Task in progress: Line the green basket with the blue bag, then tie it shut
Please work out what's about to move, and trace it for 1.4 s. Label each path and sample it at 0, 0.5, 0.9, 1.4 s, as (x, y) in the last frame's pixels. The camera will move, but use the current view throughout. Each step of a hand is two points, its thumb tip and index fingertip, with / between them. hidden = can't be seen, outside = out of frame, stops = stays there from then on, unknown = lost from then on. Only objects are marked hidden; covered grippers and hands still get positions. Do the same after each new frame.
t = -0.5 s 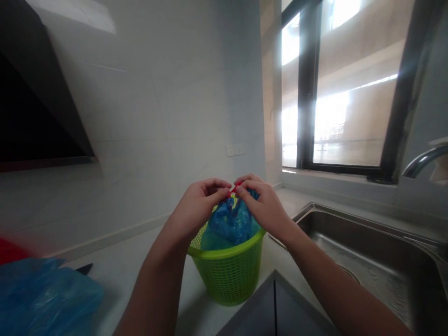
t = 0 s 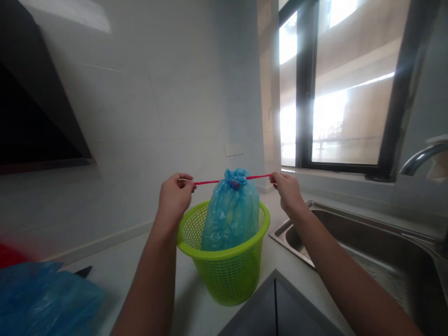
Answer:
blue plastic bag with red drawstring: (232, 215) (234, 222) stops
left hand: (195, 182)/(192, 180) (209, 184)/(207, 182) (219, 196)/(224, 192) (227, 192)/(228, 185)
right hand: (272, 175)/(270, 180) (258, 180)/(259, 185) (252, 182)/(252, 190) (247, 190)/(241, 191)

